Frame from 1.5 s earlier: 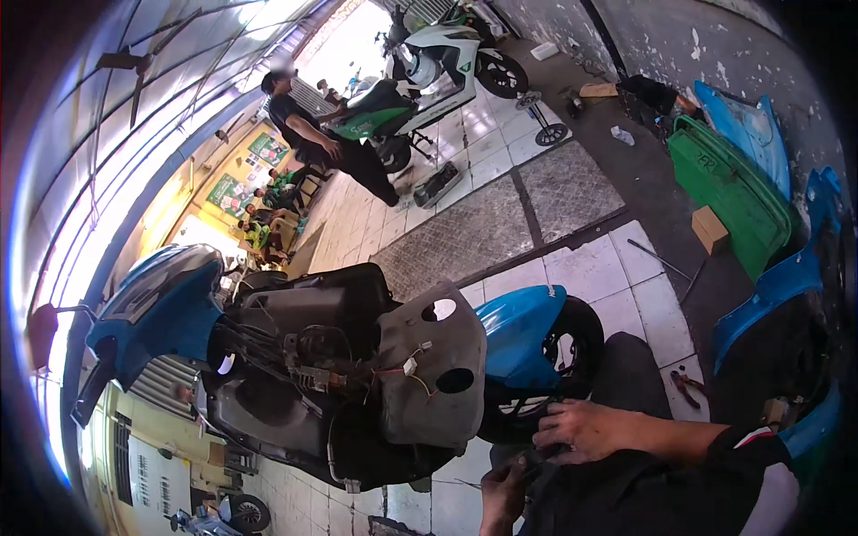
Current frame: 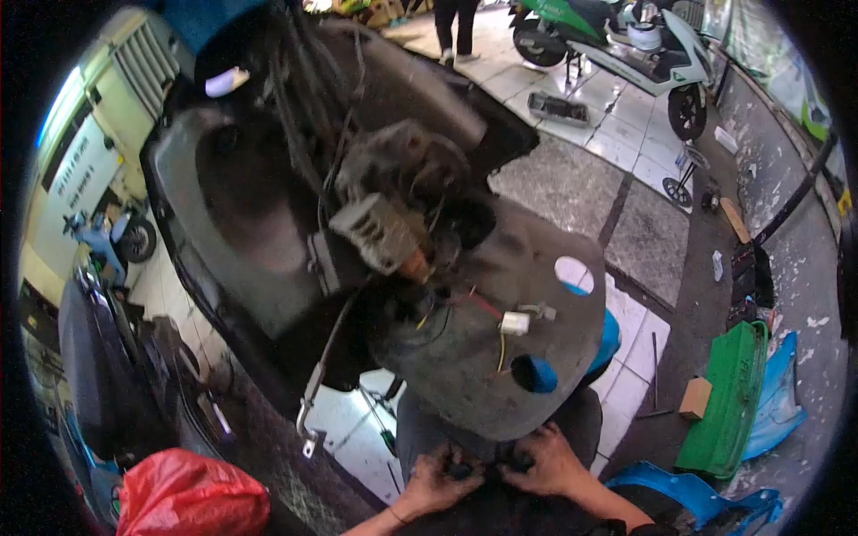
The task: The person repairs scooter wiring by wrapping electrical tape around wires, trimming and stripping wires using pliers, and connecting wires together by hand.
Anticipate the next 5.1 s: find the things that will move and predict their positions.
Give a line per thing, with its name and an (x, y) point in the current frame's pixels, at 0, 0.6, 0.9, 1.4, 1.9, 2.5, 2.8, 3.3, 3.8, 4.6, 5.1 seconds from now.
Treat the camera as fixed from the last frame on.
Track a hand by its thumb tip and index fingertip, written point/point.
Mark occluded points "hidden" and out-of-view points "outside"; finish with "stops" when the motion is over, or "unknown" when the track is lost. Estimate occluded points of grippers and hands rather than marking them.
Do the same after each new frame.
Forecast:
black electrical tape roll: (516, 460) (601, 403) (540, 313) (527, 274) (522, 276) (522, 269) (526, 273) (510, 260) (499, 249) (469, 342) (484, 325)
red and yellow wires with white connector: (491, 312) (491, 312) (488, 306) (497, 298) (493, 304) (490, 311) (492, 311) (494, 308) (491, 290) (486, 316) (495, 293)
left hand: (479, 470)/(458, 461) (457, 359)/(431, 338) (472, 308)/(448, 270) (484, 292)/(476, 268) (465, 277)/(464, 270) (462, 281)/(456, 264) (463, 287)/(465, 272) (465, 295)/(464, 275) (462, 274)/(465, 258) (467, 277)/(466, 267) (482, 279)/(484, 282)
right hand: (501, 473)/(504, 445) (593, 406)/(588, 396) (544, 308)/(543, 295) (500, 276)/(512, 262) (492, 278)/(504, 262) (500, 273)/(503, 257) (494, 277)/(500, 262) (489, 267)/(487, 242) (480, 251)/(481, 241) (522, 342)/(500, 313) (530, 336)/(515, 305)

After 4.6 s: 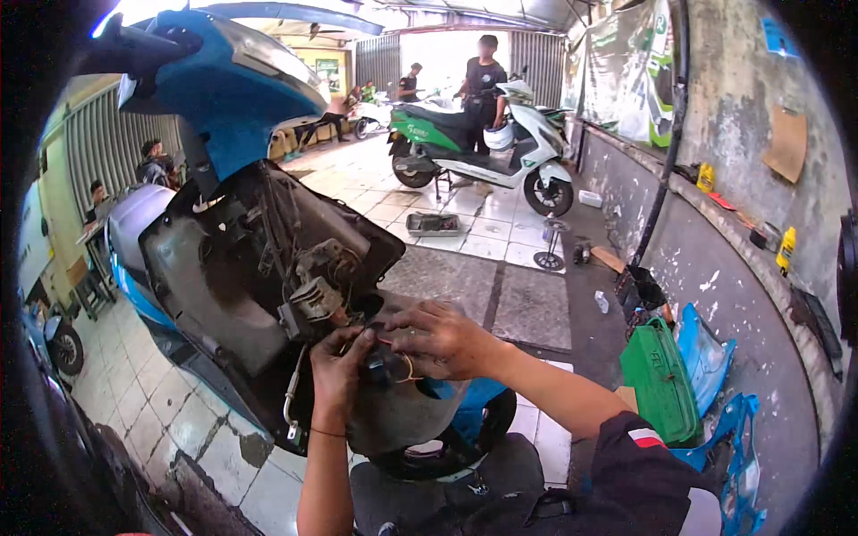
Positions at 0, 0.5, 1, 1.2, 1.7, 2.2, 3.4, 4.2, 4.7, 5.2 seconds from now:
black electrical tape roll: (379, 364) (389, 365) (391, 365) (408, 353) (407, 357) (417, 346) (392, 315) (404, 352) (404, 369) (408, 363)
red and yellow wires with white connector: (386, 348) (390, 340) (372, 337) (374, 342) (377, 353) (393, 360) (378, 372) (372, 375) (374, 382) (369, 388)
left hand: (370, 328)/(369, 326) (379, 330)/(382, 334) (374, 331)/(375, 328) (378, 336)/(380, 336) (378, 337)/(376, 337) (379, 346)/(381, 338) (374, 350)/(375, 343) (363, 357)/(339, 334) (366, 364)/(335, 350) (370, 371)/(366, 356)
right hand: (413, 359)/(393, 339) (423, 367)/(405, 345) (410, 367)/(378, 336) (415, 355)/(391, 322) (425, 354)/(403, 323) (424, 348)/(409, 320) (396, 321)/(386, 294) (409, 364)/(403, 341) (418, 387)/(405, 356) (434, 368)/(416, 353)

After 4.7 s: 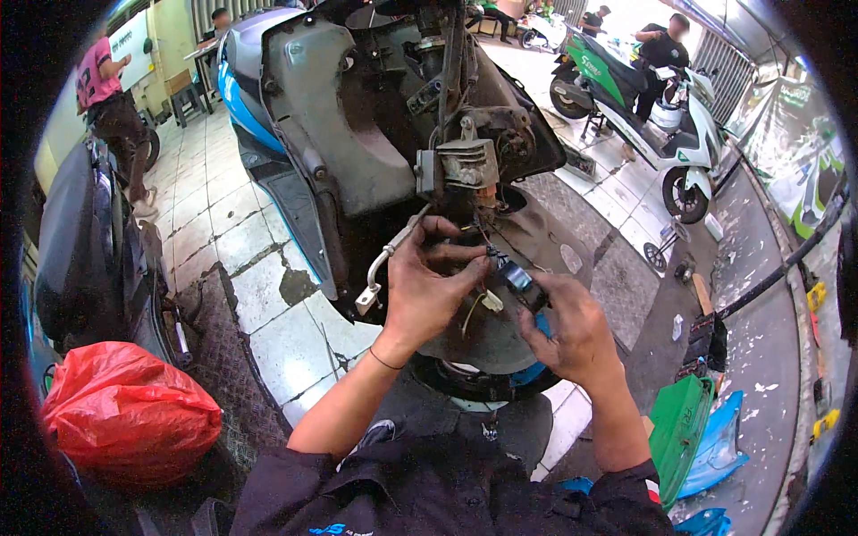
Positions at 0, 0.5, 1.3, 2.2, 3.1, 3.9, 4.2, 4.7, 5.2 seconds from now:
black electrical tape roll: (523, 287) (533, 283) (517, 244) (505, 255) (495, 259) (516, 257) (517, 258) (516, 280) (506, 273)
red and yellow wires with white connector: (483, 284) (472, 287) (461, 269) (448, 275) (446, 280) (455, 273) (459, 275) (453, 279) (445, 273)
left hand: (485, 260)/(457, 228) (484, 269)/(488, 251) (471, 264)/(457, 250) (443, 279)/(433, 266) (446, 249)/(451, 262) (456, 236)/(466, 247) (458, 242)/(467, 257) (461, 238)/(469, 249) (469, 254)/(465, 248)
right hand: (525, 314)/(533, 274) (553, 303)/(550, 278) (553, 259)/(535, 236) (503, 272)/(512, 242) (484, 254)/(487, 232) (499, 283)/(504, 232) (506, 267)/(509, 236) (509, 278)/(495, 255) (493, 293)/(498, 237)

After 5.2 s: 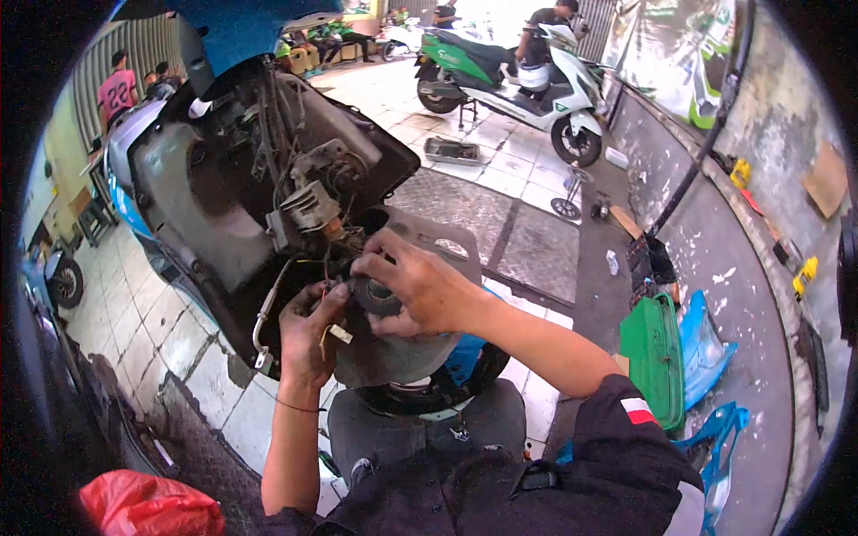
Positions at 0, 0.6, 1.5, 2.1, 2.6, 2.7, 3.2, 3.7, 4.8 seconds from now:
black electrical tape roll: (379, 291) (381, 289) (359, 270) (335, 305) (368, 293) (344, 299) (341, 272) (389, 251) (396, 246)
red and yellow wires with white connector: (331, 311) (337, 314) (343, 299) (372, 289) (396, 274) (391, 269) (391, 288) (386, 297) (390, 287)
left hand: (344, 286)/(341, 282) (325, 287)/(341, 291) (324, 281)/(331, 273) (352, 307)/(331, 286) (382, 319)/(365, 302) (367, 318)/(352, 302) (360, 255)/(329, 260) (362, 287)/(349, 280) (365, 269)/(364, 267)
right hand: (378, 312)/(357, 262) (359, 271)/(359, 280) (343, 267)/(347, 258) (362, 254)/(371, 266) (369, 257)/(380, 267) (374, 260)/(382, 266) (393, 294)/(376, 263) (377, 271)/(376, 258) (386, 263)/(398, 237)

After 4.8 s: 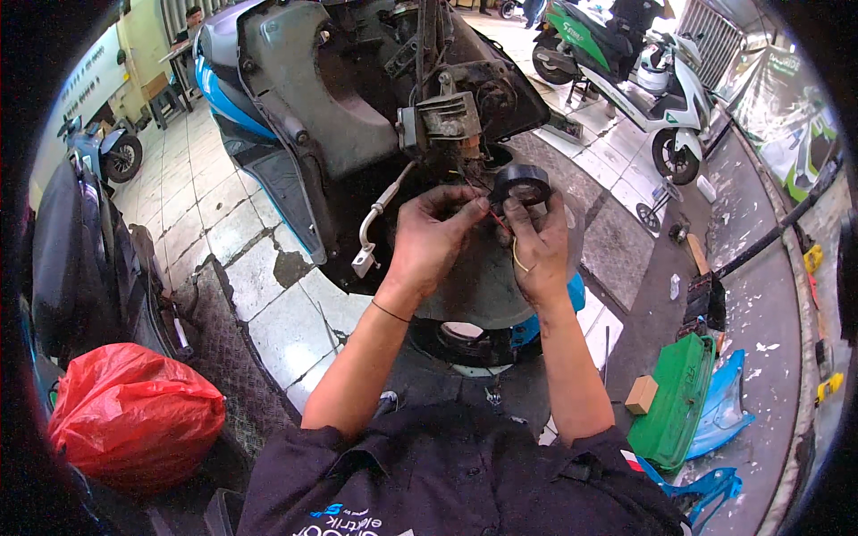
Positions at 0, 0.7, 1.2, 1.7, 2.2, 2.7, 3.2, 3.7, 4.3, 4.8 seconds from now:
black electrical tape roll: (521, 186) (503, 184) (491, 212) (473, 241) (477, 213) (486, 210) (493, 208) (495, 201) (457, 242) (471, 215)
red and yellow wires with white connector: (501, 225) (495, 222) (501, 219) (501, 224) (504, 243) (502, 251) (490, 241) (495, 234) (491, 237) (492, 249)
left hand: (483, 198)/(480, 196) (479, 206)/(475, 185) (484, 197)/(480, 164) (464, 228)/(473, 213) (482, 232)/(473, 180) (485, 242)/(513, 195) (459, 237)/(455, 198) (471, 221)/(466, 194) (466, 261)/(447, 237) (456, 250)/(464, 206)
right hand: (509, 199)/(523, 178) (508, 198)/(534, 186) (505, 185)/(505, 183) (495, 217)/(498, 216) (490, 246)/(492, 225) (488, 243)/(492, 228) (477, 227)/(476, 225) (486, 222)/(493, 216) (485, 234)/(488, 224) (482, 252)/(487, 236)

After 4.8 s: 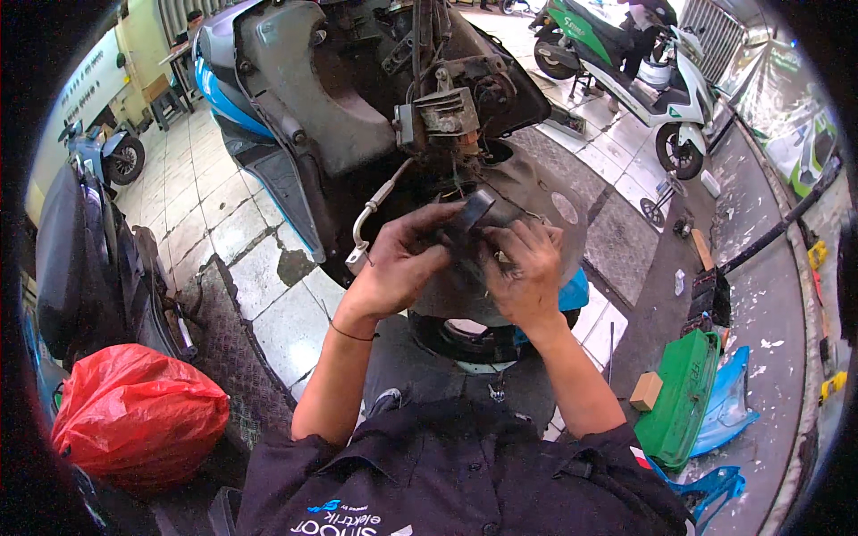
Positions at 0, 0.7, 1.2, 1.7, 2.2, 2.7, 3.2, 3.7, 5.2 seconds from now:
black electrical tape roll: (471, 212) (492, 219) (503, 232) (486, 227) (475, 214) (481, 210) (489, 202) hidden (498, 190)
red and yellow wires with white connector: (493, 245) (471, 249) (450, 250) (451, 254) (450, 249) (446, 237) (458, 231) (482, 252) (447, 249)
left hand: (456, 247)/(464, 203) (459, 220)/(452, 204) (458, 225)/(455, 200) (457, 214)/(453, 200) (442, 206)/(450, 209) (447, 190)/(451, 203) (444, 203)/(440, 195) (461, 213)/(455, 196) (452, 202)/(463, 201)
right hand: (483, 249)/(487, 232) (494, 245)/(506, 216) (503, 242)/(506, 217) (511, 236)/(494, 200) (483, 222)/(483, 194) (496, 217)/(483, 183) (487, 207)/(488, 177) (435, 206)/(443, 190) (507, 201)/(512, 176)

